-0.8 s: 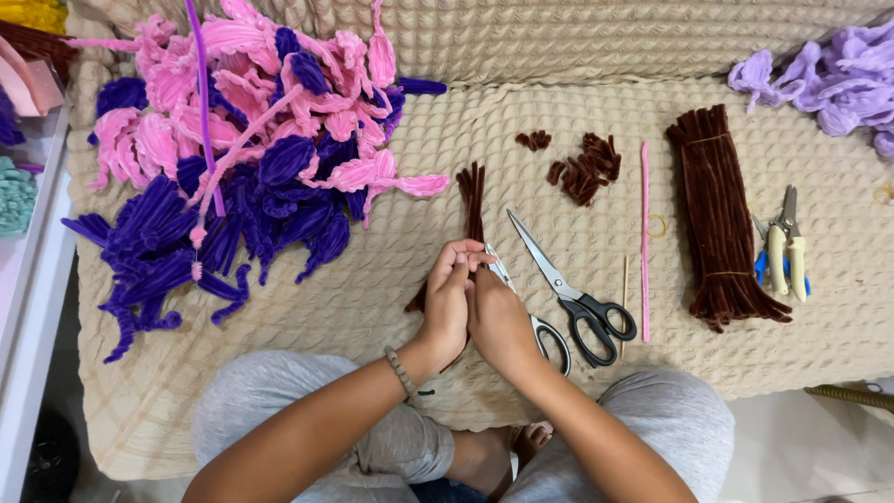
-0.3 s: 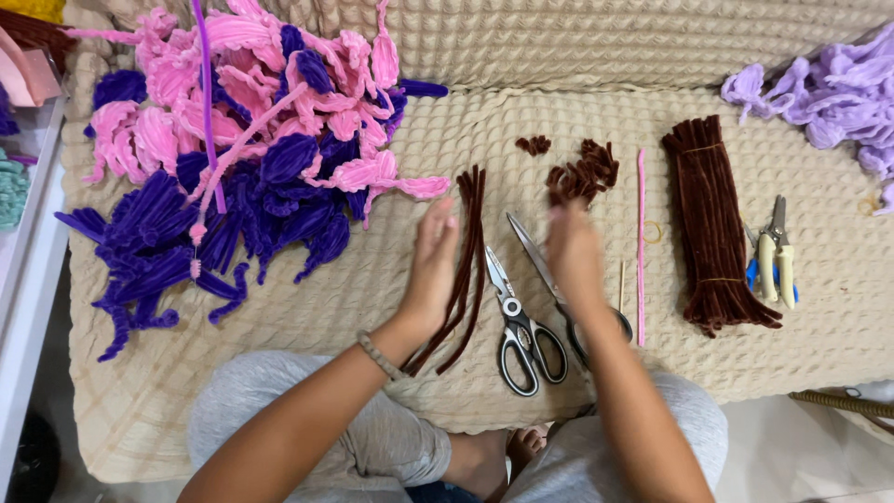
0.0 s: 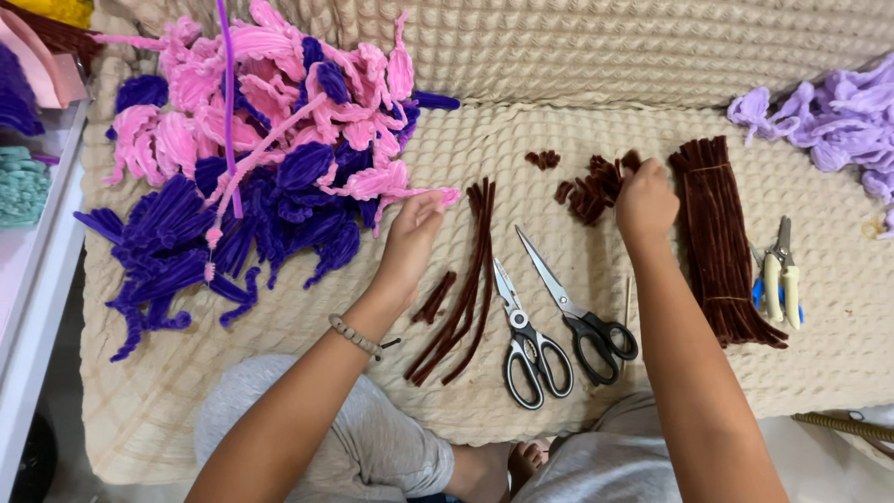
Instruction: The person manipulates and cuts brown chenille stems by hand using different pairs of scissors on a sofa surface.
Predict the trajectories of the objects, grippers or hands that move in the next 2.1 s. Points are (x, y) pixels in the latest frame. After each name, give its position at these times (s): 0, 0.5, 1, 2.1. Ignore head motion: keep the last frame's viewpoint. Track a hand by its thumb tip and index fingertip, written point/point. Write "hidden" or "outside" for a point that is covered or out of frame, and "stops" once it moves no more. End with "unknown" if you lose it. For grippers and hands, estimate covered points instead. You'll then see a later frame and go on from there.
short brown chenille stem bunch: (434, 298) (448, 281) (481, 272) (496, 276)
left hand: (440, 210)/(440, 194) (447, 286)/(426, 277) (484, 238)/(487, 249) (503, 256)/(510, 233)
right hand: (624, 173)/(642, 177) (599, 252)/(605, 234) (504, 279)/(488, 274) (490, 285)/(480, 303)

